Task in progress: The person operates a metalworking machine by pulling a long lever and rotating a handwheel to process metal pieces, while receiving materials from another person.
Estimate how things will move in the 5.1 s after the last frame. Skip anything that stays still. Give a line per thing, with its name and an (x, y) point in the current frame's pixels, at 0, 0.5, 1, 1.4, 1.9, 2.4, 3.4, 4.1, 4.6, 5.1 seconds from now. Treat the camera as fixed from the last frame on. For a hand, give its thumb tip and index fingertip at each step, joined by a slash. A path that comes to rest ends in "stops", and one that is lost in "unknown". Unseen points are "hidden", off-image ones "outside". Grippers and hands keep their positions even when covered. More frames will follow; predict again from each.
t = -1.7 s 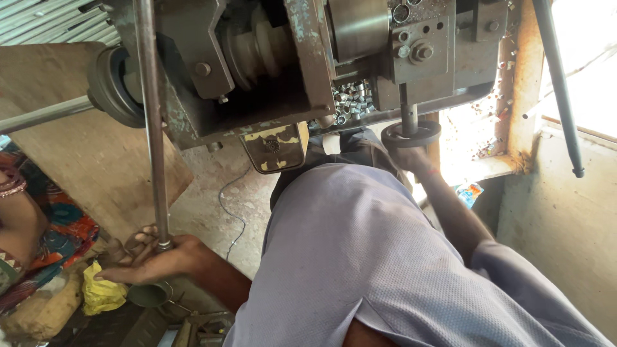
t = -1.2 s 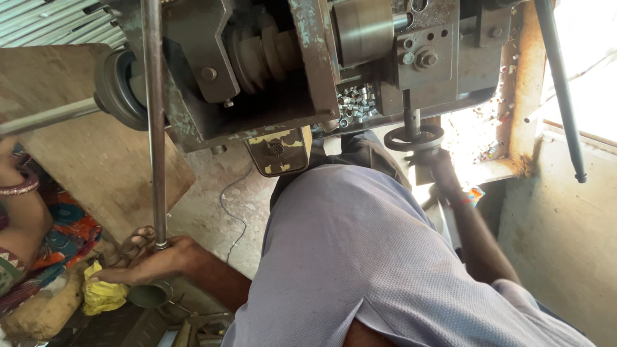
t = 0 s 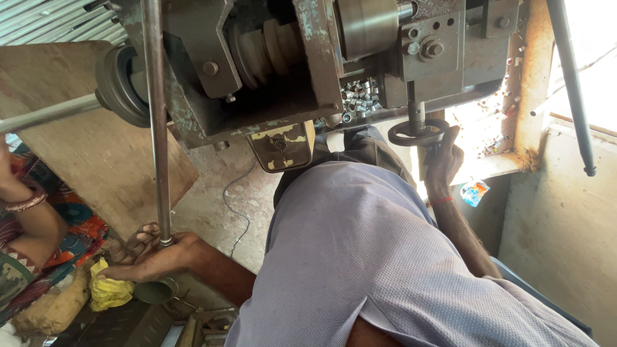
left hand: (100, 275)/(126, 243) (98, 278)/(115, 239) (104, 276)/(116, 233) (110, 279)/(120, 236) (97, 278)/(109, 238) stops
right hand: (459, 124)/(427, 147) (405, 120)/(400, 125) (397, 132)/(396, 119) (380, 135)/(378, 131) (404, 133)/(402, 126) (447, 127)/(426, 132) (423, 135)/(415, 139) (403, 140)/(401, 134) (425, 135)/(410, 140) (455, 128)/(428, 151)

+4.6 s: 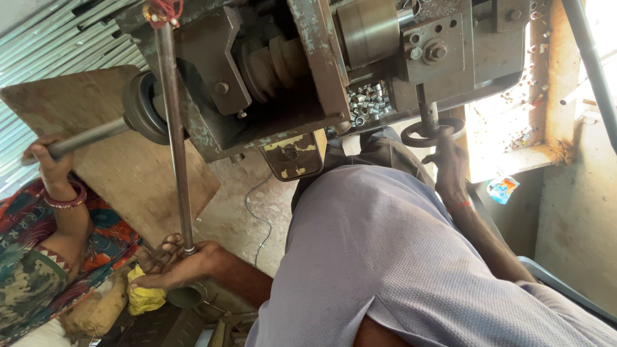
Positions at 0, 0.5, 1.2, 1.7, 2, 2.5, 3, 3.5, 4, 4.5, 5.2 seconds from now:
left hand: (132, 288)/(140, 248) (132, 287)/(144, 248) (139, 286)/(154, 251) (132, 290)/(144, 249) (132, 288)/(149, 253) (133, 287)/(152, 254) (132, 287)/(153, 255) (141, 288)/(154, 249) (132, 288)/(145, 251) (131, 288)/(150, 252) (133, 287)/(151, 254)
right hand: (441, 133)/(426, 139) (473, 125)/(446, 149) (407, 144)/(407, 145) (423, 138)/(421, 130) (408, 136)/(412, 134) (476, 119)/(442, 140) (404, 137)/(407, 134) (414, 138)/(410, 137) (431, 135)/(426, 122) (456, 128)/(442, 131) (400, 135)/(403, 138)

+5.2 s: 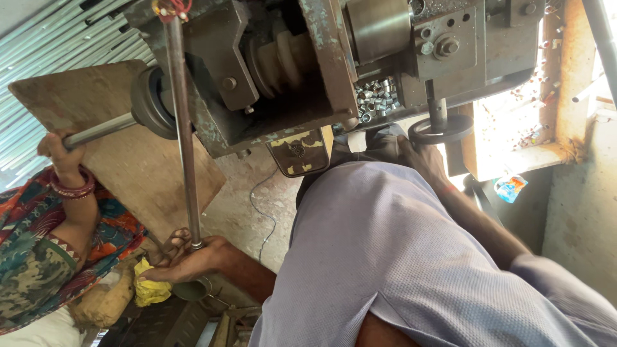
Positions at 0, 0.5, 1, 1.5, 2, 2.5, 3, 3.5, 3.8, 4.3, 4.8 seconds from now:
right hand: (407, 132)/(410, 135) (414, 137)/(419, 133) (444, 130)/(432, 127) (466, 124)/(445, 129) (487, 119)/(453, 142) (447, 133)/(441, 136) (417, 129)/(423, 128) (418, 138)/(415, 133) (481, 120)/(453, 120) (453, 121)/(436, 136) (426, 145)/(419, 144)

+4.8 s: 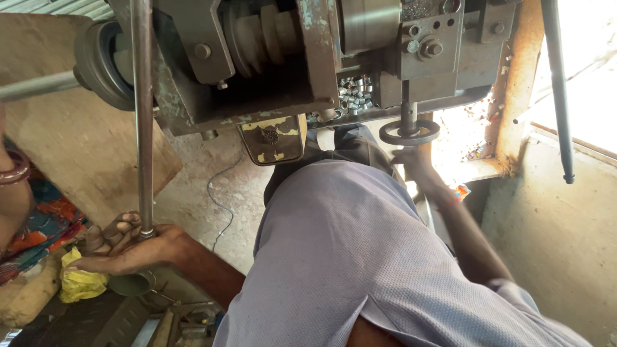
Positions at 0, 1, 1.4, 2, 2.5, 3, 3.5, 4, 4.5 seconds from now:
right hand: (393, 147)/(386, 147) (387, 147)/(394, 137) (449, 128)/(418, 132) (382, 131)/(389, 126) (388, 136)/(387, 131) (403, 139)/(399, 125) (424, 132)/(412, 128) (460, 126)/(424, 148) (410, 136)/(404, 134)

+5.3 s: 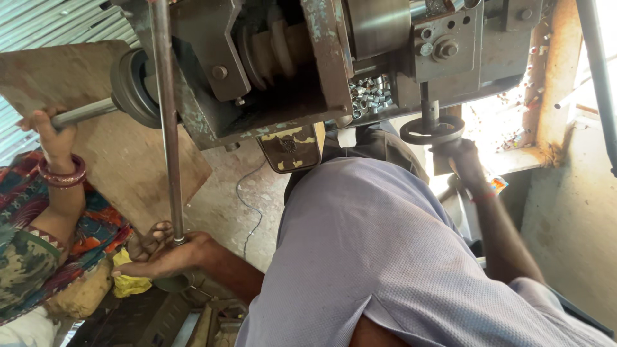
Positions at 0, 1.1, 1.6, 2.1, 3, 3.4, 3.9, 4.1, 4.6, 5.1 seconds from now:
right hand: (437, 131)/(427, 126) (482, 121)/(445, 144) (439, 132)/(430, 134) (405, 131)/(410, 126) (469, 127)/(442, 128) (485, 124)/(449, 142) (438, 130)/(431, 129) (412, 143)/(409, 147) (415, 139)/(412, 132) (445, 130)/(425, 139)

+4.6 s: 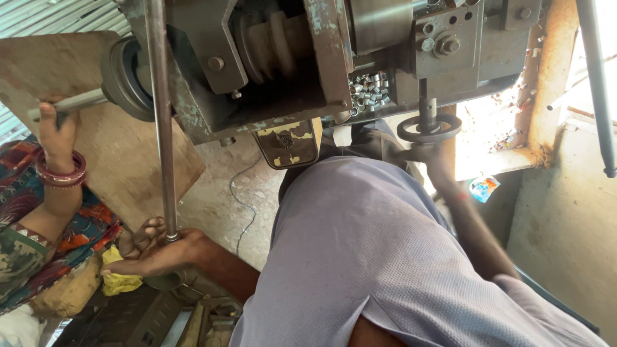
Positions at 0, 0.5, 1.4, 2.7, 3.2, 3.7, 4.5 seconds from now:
left hand: (103, 273)/(130, 235) (106, 273)/(132, 234) (104, 271)/(134, 236) (104, 273)/(130, 235) (106, 273)/(131, 235) (106, 272)/(133, 237) (129, 271)/(155, 236)
right hand: (411, 138)/(408, 131) (441, 129)/(421, 138) (402, 131)/(405, 139) (412, 133)/(408, 134) (472, 127)/(438, 135) (419, 128)/(416, 137) (428, 127)/(430, 123)

